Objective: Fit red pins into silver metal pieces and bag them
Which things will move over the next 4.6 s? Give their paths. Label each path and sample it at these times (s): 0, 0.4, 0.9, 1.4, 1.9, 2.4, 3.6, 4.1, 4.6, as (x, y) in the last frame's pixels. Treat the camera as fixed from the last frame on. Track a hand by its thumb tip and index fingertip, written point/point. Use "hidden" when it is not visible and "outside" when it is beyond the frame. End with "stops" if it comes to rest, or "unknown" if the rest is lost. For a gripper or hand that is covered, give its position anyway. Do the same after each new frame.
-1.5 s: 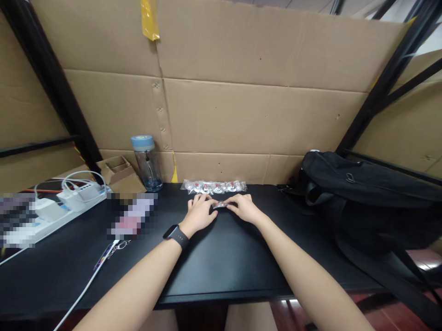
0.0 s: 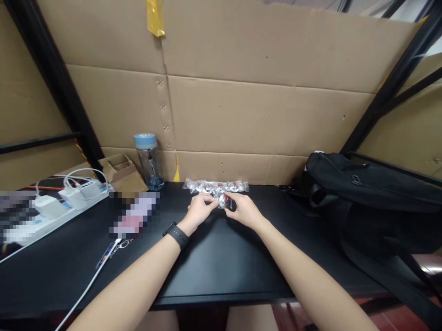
clear bag of metal discs with red pins: (224, 200) (224, 204) (229, 193) (230, 188) (241, 186) stops
small clear plastic bag: hidden hidden hidden hidden hidden hidden hidden (221, 190) (230, 196)
left hand: (219, 201)/(218, 203) (217, 205)/(217, 209) (215, 209)/(218, 208) (216, 212)/(219, 211) (214, 213)/(216, 203) (200, 213)/(202, 200) (210, 199)/(212, 199) (208, 199)/(213, 194) (214, 194)/(217, 196)
right hand: (227, 208)/(223, 193) (230, 212)/(223, 197) (233, 200)/(228, 186) (229, 192)/(224, 184) (235, 208)/(234, 196) (242, 212)/(240, 201) (236, 204)/(233, 194) (227, 197)/(225, 196) (233, 192)/(229, 196)

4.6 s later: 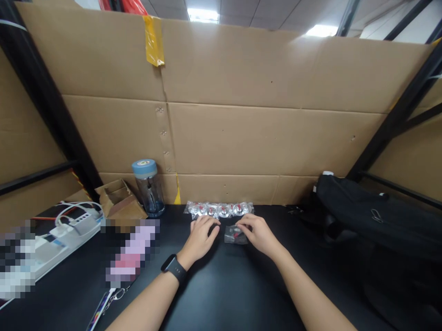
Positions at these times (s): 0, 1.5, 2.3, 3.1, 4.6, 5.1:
small clear plastic bag: (235, 234) (229, 227) (174, 214) stops
stacked silver metal discs: (235, 234) (227, 244) (226, 240) (228, 240) (247, 228) (250, 237)
pair of red pins: hidden hidden (228, 239) (227, 239) (213, 234) (216, 244)
left hand: (218, 226)/(221, 226) (224, 234)/(231, 232) (202, 223)/(205, 218) (222, 232)/(220, 234) (207, 228)/(210, 231) (215, 242)/(214, 243)
right hand: (238, 224)/(234, 228) (237, 220)/(241, 210) (229, 248)/(221, 235) (230, 234)/(233, 217) (246, 238)/(244, 225) (251, 244)/(246, 231)

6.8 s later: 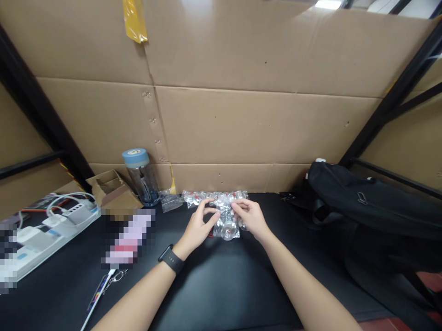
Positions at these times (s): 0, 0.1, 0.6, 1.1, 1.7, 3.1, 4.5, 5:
small clear plastic bag: (226, 222) (223, 226) (224, 219) (176, 195) (171, 196) stops
silver metal disc: (229, 231) (226, 233) (229, 231) (228, 231) (228, 231) (227, 223) (243, 223) hidden
silver metal disc: hidden hidden hidden hidden hidden (228, 232) (227, 234) (228, 223)
red pin: hidden hidden (229, 232) (231, 231) (230, 231) (221, 221) hidden hidden
left hand: (219, 214)/(215, 201) (218, 214)/(214, 202) (228, 235)/(229, 215) (181, 197)/(187, 192) (181, 205)/(175, 207) (219, 220)/(220, 222) (226, 233)/(226, 238) (221, 223)/(225, 222)
right hand: (233, 205)/(232, 207) (228, 211)/(228, 206) (230, 210)/(235, 200) (231, 209)/(233, 199) (231, 243)/(223, 225) (222, 228)/(221, 211) (238, 236)/(230, 220) (225, 234)/(221, 216)

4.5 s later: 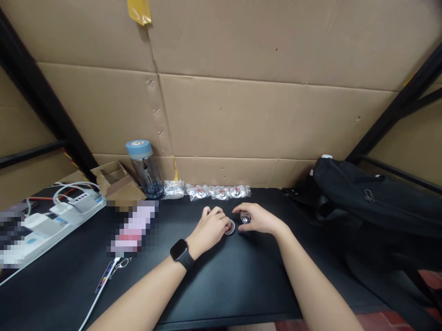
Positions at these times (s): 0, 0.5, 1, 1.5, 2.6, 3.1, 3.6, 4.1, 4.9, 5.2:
small clear plastic bag: hidden hidden hidden hidden hidden (225, 195) (221, 205) (219, 210) (231, 208) (231, 202)
silver metal disc: (229, 227) (230, 216) (228, 213) (227, 216) (246, 216) hidden hidden hidden hidden hidden
red pin: hidden hidden hidden hidden (209, 224) (207, 227) (205, 232) (205, 232) hidden hidden
left hand: (228, 226)/(228, 230) (223, 216)/(227, 216) (220, 213)/(222, 214) (220, 212)/(222, 212) (208, 226)/(210, 226) (206, 229)/(208, 229) (213, 221)/(212, 223) (215, 215)/(215, 213) (225, 209)/(224, 211) (224, 208)/(222, 209)
right hand: (240, 229)/(232, 214) (227, 226)/(224, 210) (232, 221)/(226, 209) (225, 227)/(220, 207) (247, 226)/(238, 211) (222, 209)/(218, 195) (225, 213)/(220, 206) (226, 210)/(221, 210) (233, 203)/(231, 203) (235, 197)/(235, 197)

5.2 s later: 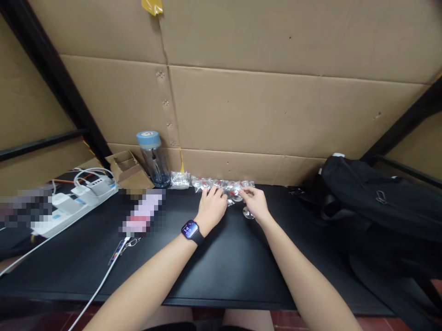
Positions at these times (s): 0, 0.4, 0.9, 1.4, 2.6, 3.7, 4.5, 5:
small clear plastic bag: (234, 196) (230, 193) (230, 193) (232, 194) (235, 196) (249, 194) (259, 201) (259, 201)
silver metal disc: (237, 195) (235, 193) (234, 193) hidden hidden (234, 198) (235, 206) (232, 207)
left hand: (227, 201)/(226, 202) (218, 195)/(219, 193) (221, 195)/(224, 193) (226, 199)/(229, 198) (229, 200)/(231, 202) (228, 201)/(232, 201) (229, 207)/(230, 209) (226, 207)/(226, 209)
right hand: (239, 191)/(238, 192) (240, 189)/(240, 190) (239, 190)/(239, 191) (237, 193)/(238, 192) (236, 194)/(238, 192) (262, 190)/(259, 187) (232, 214)/(225, 200) (234, 213)/(226, 203)

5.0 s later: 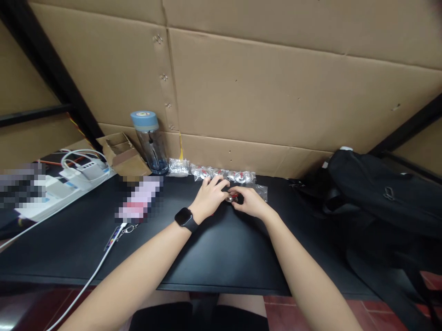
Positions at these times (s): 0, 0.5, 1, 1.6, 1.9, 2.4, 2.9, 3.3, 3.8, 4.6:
silver metal disc: (233, 197) (233, 194) (230, 194) (249, 202) (249, 202) (249, 202) hidden hidden hidden hidden
silver metal disc: hidden (227, 198) (227, 198) (227, 198) (230, 196) (224, 200) (233, 192) (242, 192) (249, 202) (249, 202)
red pin: (234, 196) (236, 194) (227, 194) (209, 209) hidden hidden hidden hidden hidden hidden
red pin: hidden hidden hidden (228, 197) (226, 199) (223, 200) (229, 192) (223, 197) (209, 210) (209, 209)
left hand: (227, 197)/(226, 198) (221, 191)/(222, 191) (225, 191)/(225, 192) (215, 206)/(213, 205) (226, 197)/(232, 200) (227, 197)/(224, 202) (225, 191)/(229, 190) (223, 193)/(222, 193) (212, 207)/(209, 207) (214, 197)/(215, 198)
right hand: (235, 203)/(227, 193) (234, 201)/(230, 188) (231, 200)/(229, 185) (252, 209)/(245, 198) (251, 209)/(246, 199) (252, 194)/(247, 195) (226, 200)/(227, 185) (237, 200)/(236, 186) (249, 211)/(246, 200) (266, 193)/(256, 188)

